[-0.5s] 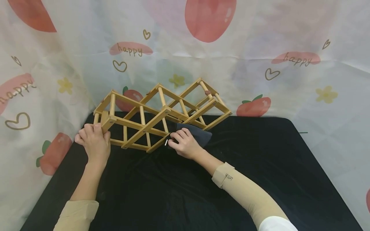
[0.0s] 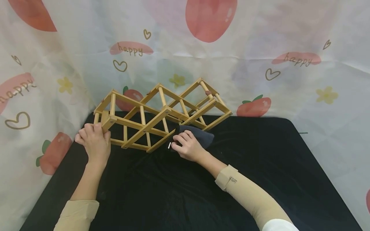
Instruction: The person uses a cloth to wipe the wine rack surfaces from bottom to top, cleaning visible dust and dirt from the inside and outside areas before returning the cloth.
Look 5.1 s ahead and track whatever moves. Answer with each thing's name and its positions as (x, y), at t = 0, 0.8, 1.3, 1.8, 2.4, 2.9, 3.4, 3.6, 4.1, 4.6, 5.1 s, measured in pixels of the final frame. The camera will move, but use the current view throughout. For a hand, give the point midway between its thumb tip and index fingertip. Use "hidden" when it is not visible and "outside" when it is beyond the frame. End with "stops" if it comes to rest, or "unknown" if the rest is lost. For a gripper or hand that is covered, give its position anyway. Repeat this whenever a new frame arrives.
dark blue folded cloth: (196, 137) (179, 139) (191, 134) (199, 133) (221, 113) (233, 91) (230, 87) (227, 89) (225, 90) (223, 88) (223, 85)
right hand: (181, 143) (163, 151) (174, 144) (183, 143) (205, 122) (219, 93) (217, 85) (214, 86) (212, 91) stops

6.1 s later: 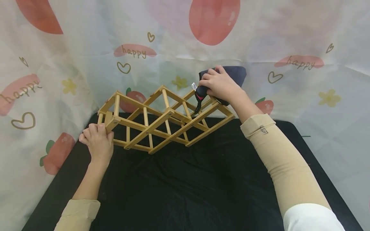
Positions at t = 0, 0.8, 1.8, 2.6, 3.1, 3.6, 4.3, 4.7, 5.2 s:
dark blue folded cloth: (223, 82) (226, 85) (226, 86) (223, 82) (224, 85) (226, 83) (238, 81) (246, 89) (254, 94)
right hand: (209, 88) (214, 92) (214, 95) (211, 88) (213, 91) (217, 86) (232, 86) (241, 94) (249, 100)

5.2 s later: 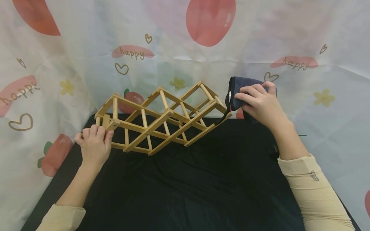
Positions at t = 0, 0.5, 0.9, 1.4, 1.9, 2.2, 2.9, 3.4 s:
wooden lattice wine rack: (163, 120) (165, 122) (166, 123) (167, 124) stops
dark blue folded cloth: (250, 94) (250, 98) (250, 99) (251, 99) (250, 101) (251, 101) stops
left hand: (115, 132) (124, 141) (129, 145) (139, 153) (144, 159) (137, 148) (140, 129) (141, 131)
right hand: (246, 100) (248, 104) (248, 105) (248, 106) (248, 107) (249, 108) (250, 110) (251, 111)

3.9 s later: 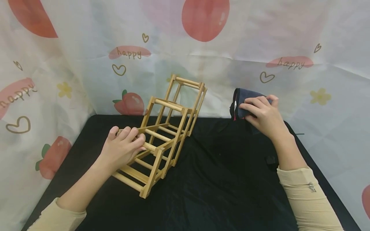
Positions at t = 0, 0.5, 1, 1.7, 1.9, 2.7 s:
wooden lattice wine rack: (166, 131) (169, 134) (181, 132) (190, 131) stops
left hand: (150, 141) (164, 145) (192, 143) (217, 144) (217, 144) (178, 110)

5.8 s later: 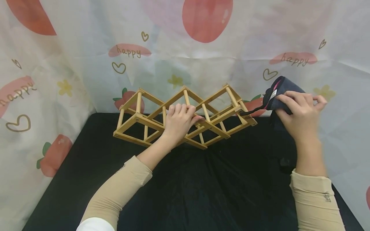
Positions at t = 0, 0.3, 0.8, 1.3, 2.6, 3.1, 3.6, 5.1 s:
dark blue folded cloth: (285, 96) (283, 99) (278, 107) (270, 116) (257, 116) (260, 119) (264, 123) (267, 124)
left hand: (201, 114) (200, 113) (165, 113) (136, 118) (138, 121) stops
right hand: (284, 100) (282, 102) (280, 110) (273, 118) (253, 119) (253, 119) (257, 120) (257, 115)

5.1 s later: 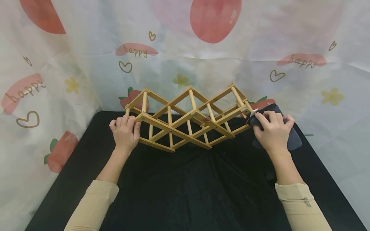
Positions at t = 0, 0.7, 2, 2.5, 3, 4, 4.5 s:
dark blue folded cloth: (274, 126) (273, 124) (277, 132) (274, 129) (279, 129) (227, 122) (223, 121)
right hand: (263, 116) (263, 115) (268, 119) (264, 116) (269, 116) (217, 123) (208, 120)

